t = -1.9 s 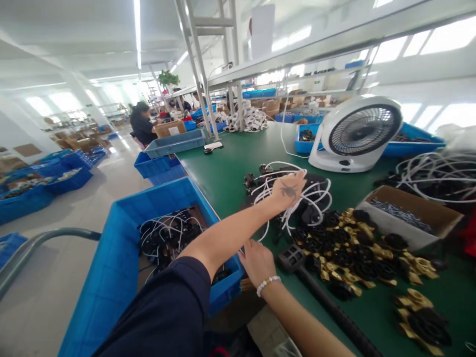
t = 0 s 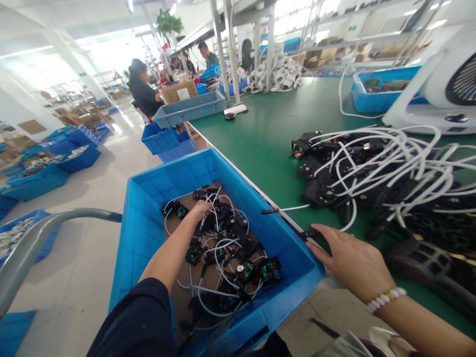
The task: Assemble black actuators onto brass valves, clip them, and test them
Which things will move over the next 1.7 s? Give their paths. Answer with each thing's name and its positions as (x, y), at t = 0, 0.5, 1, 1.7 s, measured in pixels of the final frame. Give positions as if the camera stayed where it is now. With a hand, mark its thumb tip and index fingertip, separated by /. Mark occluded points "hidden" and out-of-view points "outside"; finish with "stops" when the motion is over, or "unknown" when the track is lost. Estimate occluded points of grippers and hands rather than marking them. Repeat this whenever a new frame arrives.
bunch of black actuators with white cables: (208, 214) (217, 209) (214, 208) hidden
left hand: (215, 202)/(213, 206) (237, 200)/(231, 199) (235, 202)/(229, 200) unknown
right hand: (311, 238)/(316, 227) (310, 237)/(315, 228) (308, 242)/(307, 229) (309, 241)/(308, 234)

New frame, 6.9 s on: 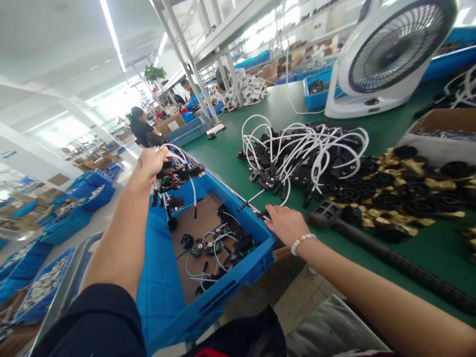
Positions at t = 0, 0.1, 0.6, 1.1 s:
bunch of black actuators with white cables: hidden (183, 158) (238, 146) (288, 136)

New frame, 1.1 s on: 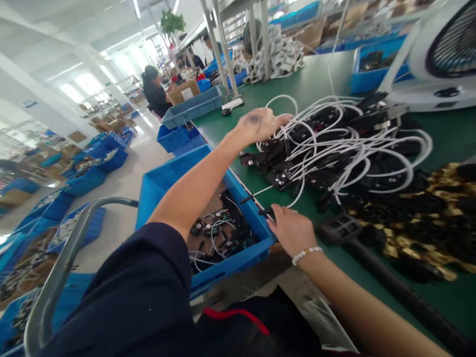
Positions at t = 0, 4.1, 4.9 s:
left hand: (293, 114)/(269, 132) (228, 215)/(226, 214) (223, 230)/(225, 226)

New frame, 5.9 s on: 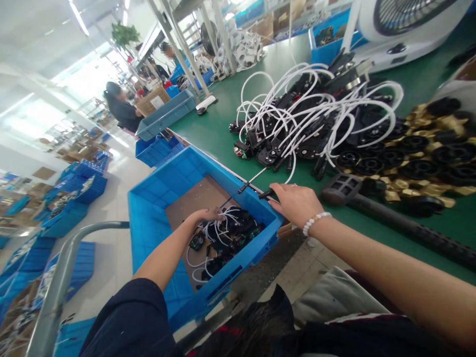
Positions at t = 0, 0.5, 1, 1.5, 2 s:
bunch of black actuators with white cables: (225, 233) (211, 226) (169, 142) (320, 54) (309, 89)
left hand: (225, 218)/(220, 220) (199, 197)/(199, 208) (112, 75)/(122, 93) outside/(297, 15) (277, 59)/(253, 69)

